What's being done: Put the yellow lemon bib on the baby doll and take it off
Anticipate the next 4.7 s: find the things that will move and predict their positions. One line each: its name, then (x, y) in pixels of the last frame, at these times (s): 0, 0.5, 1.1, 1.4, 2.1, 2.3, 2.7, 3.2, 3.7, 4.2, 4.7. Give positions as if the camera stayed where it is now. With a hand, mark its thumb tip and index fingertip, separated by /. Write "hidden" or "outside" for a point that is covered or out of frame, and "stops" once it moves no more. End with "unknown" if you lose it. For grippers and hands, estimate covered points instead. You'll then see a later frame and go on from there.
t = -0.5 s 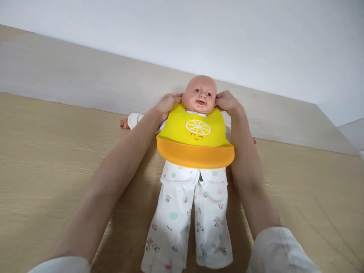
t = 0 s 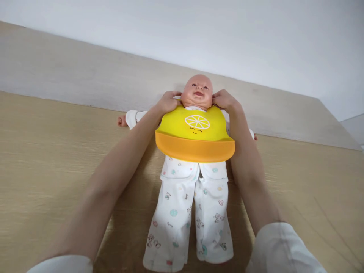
left hand: (183, 104)/(186, 100) (172, 106)/(174, 96) (149, 121)/(152, 110) (149, 126)/(149, 117) (164, 268)/(170, 252) (159, 250)/(170, 248) outside (132, 146)/(133, 143) (123, 125)/(117, 117) (117, 125)/(114, 119) (139, 146)/(139, 145)
right hand: (211, 102)/(212, 101) (213, 110)/(210, 109) (230, 137)/(232, 135) (242, 136)/(242, 134) (226, 231)/(235, 230) (215, 257)/(227, 250) (214, 259)/(224, 255) (254, 147)/(259, 144) (253, 140)/(248, 139) (257, 134)/(254, 132) (238, 143)/(237, 147)

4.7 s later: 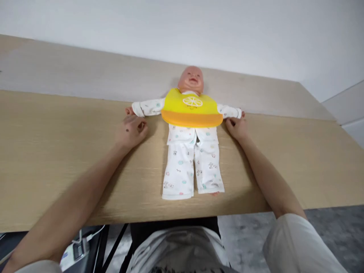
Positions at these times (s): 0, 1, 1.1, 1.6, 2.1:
left hand: (146, 125)/(146, 125) (153, 127)/(154, 127) (153, 126)/(153, 128) (152, 84)/(154, 89) (171, 79)/(173, 85)
right hand: (228, 119)/(227, 124) (228, 118)/(231, 122) (228, 117)/(232, 122) (230, 108)/(230, 111) (202, 87)/(203, 93)

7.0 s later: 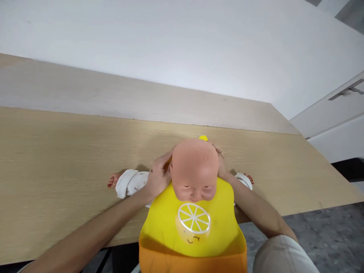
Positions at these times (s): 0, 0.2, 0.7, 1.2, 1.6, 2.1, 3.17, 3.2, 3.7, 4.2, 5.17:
baby doll in white pajamas: (193, 239) (193, 241) (190, 247) (192, 244) stops
yellow lemon bib: (193, 226) (193, 225) (191, 224) (189, 222) (189, 220) (192, 223) (292, 203) (292, 199) (287, 177) (288, 180) (288, 180)
left hand: (180, 166)/(184, 160) (176, 163)/(182, 150) (172, 157)/(179, 146) (173, 157)/(179, 146) (170, 153)/(175, 144) (182, 176)/(182, 159) (165, 153)/(165, 150) (165, 153)/(165, 151) (167, 156)/(167, 153) (167, 157)/(167, 156) (159, 210)/(156, 210)
right hand: (207, 143)/(203, 147) (212, 145)/(207, 146) (206, 142)/(203, 147) (204, 144)/(201, 149) (211, 139)/(208, 146) (194, 186)/(193, 170) (333, 157)/(338, 163) (333, 156)/(339, 163) (309, 157)/(314, 157) (328, 163)/(332, 161) (215, 174)/(211, 166)

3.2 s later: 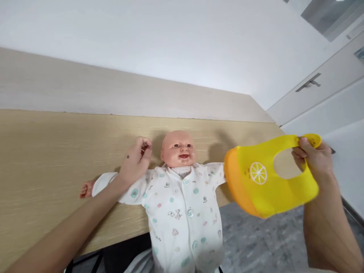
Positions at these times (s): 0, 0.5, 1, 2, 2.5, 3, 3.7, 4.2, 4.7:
baby doll in white pajamas: (185, 231) (185, 231) (185, 231) (185, 231) (191, 226) (197, 221) (187, 174) (178, 138) (167, 122)
yellow lemon bib: (267, 177) (265, 160) stops
left hand: (150, 148)/(151, 146) (153, 151)/(154, 148) (154, 152)/(154, 151) (149, 205)/(145, 206) (169, 213)/(163, 202) (187, 202)/(172, 196) (177, 150)/(161, 134) unknown
right hand: (297, 137)/(302, 143) (281, 141)/(285, 141) (294, 145)/(297, 142) (202, 164)/(198, 157) (190, 168)/(182, 157) (198, 163)/(194, 153) (195, 116)/(192, 109) (178, 92)/(175, 88) (167, 85)/(165, 83)

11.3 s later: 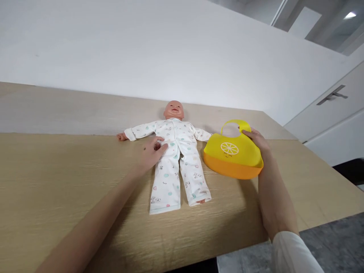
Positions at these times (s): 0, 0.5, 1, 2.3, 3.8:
yellow lemon bib: (233, 152) (242, 157) (248, 161) stops
left hand: (166, 145)/(165, 143) (155, 142)/(157, 140) (145, 147)/(146, 143) (149, 150)/(150, 151) (150, 150)/(152, 151)

